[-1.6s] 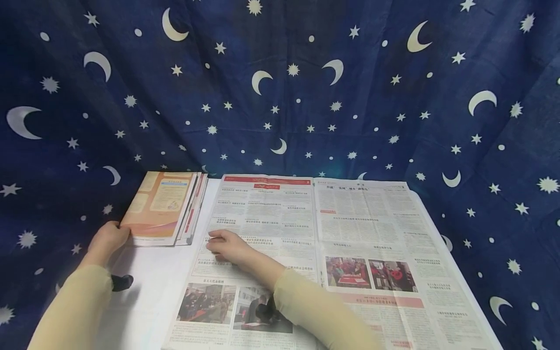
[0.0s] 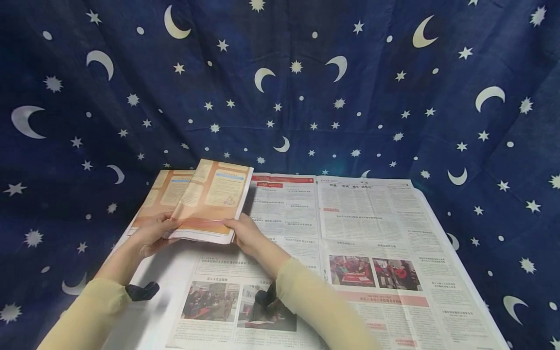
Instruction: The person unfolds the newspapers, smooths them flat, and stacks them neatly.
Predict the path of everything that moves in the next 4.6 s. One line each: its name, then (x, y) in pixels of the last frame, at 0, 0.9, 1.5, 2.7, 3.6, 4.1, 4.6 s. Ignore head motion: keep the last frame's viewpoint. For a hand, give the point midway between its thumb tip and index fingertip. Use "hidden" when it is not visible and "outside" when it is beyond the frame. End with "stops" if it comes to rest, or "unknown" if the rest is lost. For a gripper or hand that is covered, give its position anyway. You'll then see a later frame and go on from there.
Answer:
newspaper with orange advert page: (213, 200) (286, 200) (323, 214) (324, 219) (325, 219) (313, 209) (297, 212)
left hand: (181, 219) (260, 225) (296, 238) (295, 239) (301, 246) (305, 210) (281, 187)
right hand: (224, 216) (308, 218) (345, 231) (351, 235) (355, 226) (330, 212) (293, 205)

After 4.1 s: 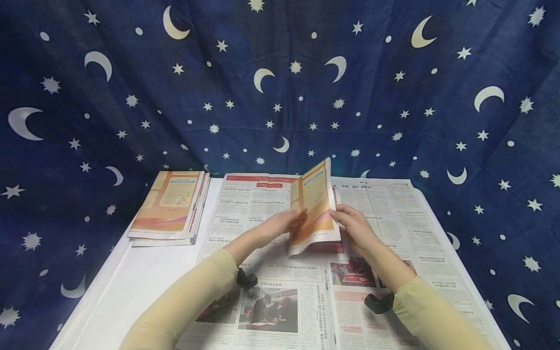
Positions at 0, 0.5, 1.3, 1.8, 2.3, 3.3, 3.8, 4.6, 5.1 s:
newspaper with orange advert page: (313, 209) (297, 213) (286, 215) (288, 218) (287, 219) (301, 231) (306, 241) stops
left hand: (305, 211) (281, 187) (249, 198) (238, 207) (235, 215) (246, 235) (245, 248) (243, 242) (249, 228)
right hand: (330, 213) (294, 205) (302, 203) (349, 206) (351, 215) (357, 228) (364, 240) (368, 237) (364, 233)

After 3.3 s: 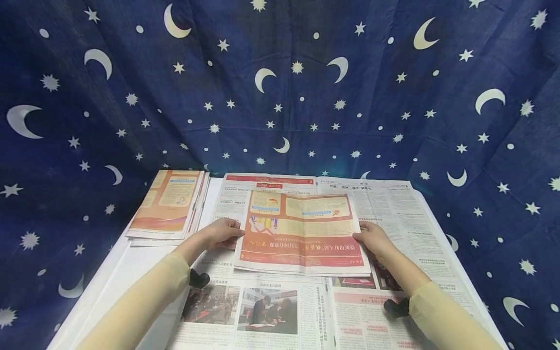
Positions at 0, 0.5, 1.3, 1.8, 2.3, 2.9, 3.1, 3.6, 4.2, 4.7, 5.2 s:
newspaper with orange advert page: (301, 231) (306, 242) (305, 243) (303, 241) (302, 242) (301, 230) (302, 233) (303, 231) (305, 231) (313, 241) (323, 252)
left hand: (246, 235) (245, 249) (243, 243) (249, 229) (249, 224) (247, 200) (248, 196) (248, 203) (248, 213) (255, 218) (265, 225)
right hand: (357, 230) (364, 241) (369, 238) (364, 234) (359, 227) (365, 205) (366, 200) (357, 213) (358, 214) (367, 218) (377, 227)

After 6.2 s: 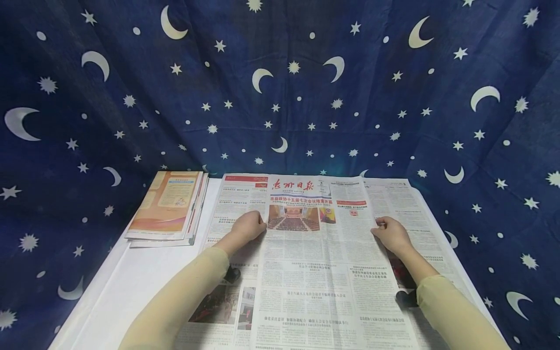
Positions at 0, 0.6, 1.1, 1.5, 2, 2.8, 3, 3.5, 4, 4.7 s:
newspaper with orange advert page: (324, 257) (324, 257) (324, 257) (324, 258) (323, 258) (326, 261) (326, 261) (336, 259) (336, 257) (320, 255)
left hand: (263, 228) (274, 222) (327, 243) (342, 232) (350, 229) (348, 236) (345, 238) (335, 229) (293, 211) (228, 208)
right hand: (379, 227) (380, 227) (380, 225) (373, 223) (356, 223) (348, 230) (352, 233) (373, 232) (393, 229) (414, 230)

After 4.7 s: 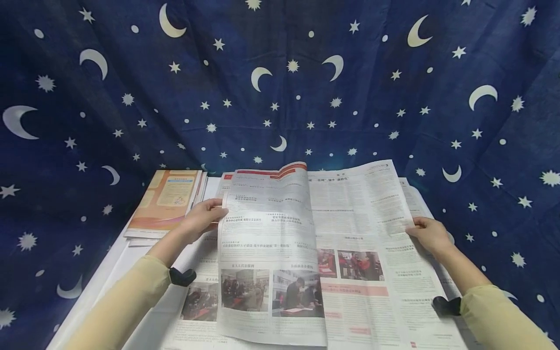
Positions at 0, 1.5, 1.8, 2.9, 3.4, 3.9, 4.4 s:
left hand: (227, 207) (202, 228) (204, 230) (204, 232) (203, 232) (187, 221) (158, 213)
right hand: (411, 228) (443, 243) (445, 244) (446, 247) (447, 247) (433, 229) (356, 217)

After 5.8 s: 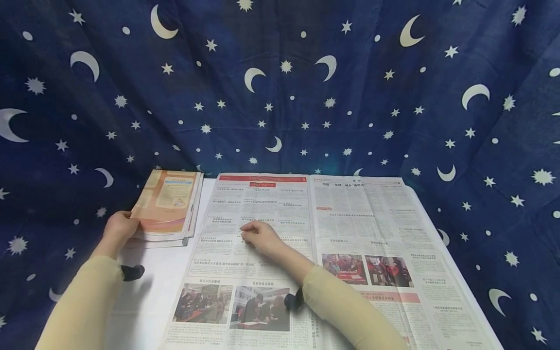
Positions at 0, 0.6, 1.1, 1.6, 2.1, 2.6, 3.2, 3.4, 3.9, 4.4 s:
newspaper with orange advert page: (164, 204) (165, 195) (212, 189) (261, 200) (296, 213) (311, 222) (311, 227) stops
left hand: (130, 219) (131, 212) (177, 203) (231, 214) (270, 228) (286, 239) (285, 239) (285, 239) (285, 231) (285, 248)
right hand: (242, 233) (243, 231) (252, 209) (286, 209) (323, 220) (339, 227) (340, 232) (340, 233) (348, 224) (348, 223)

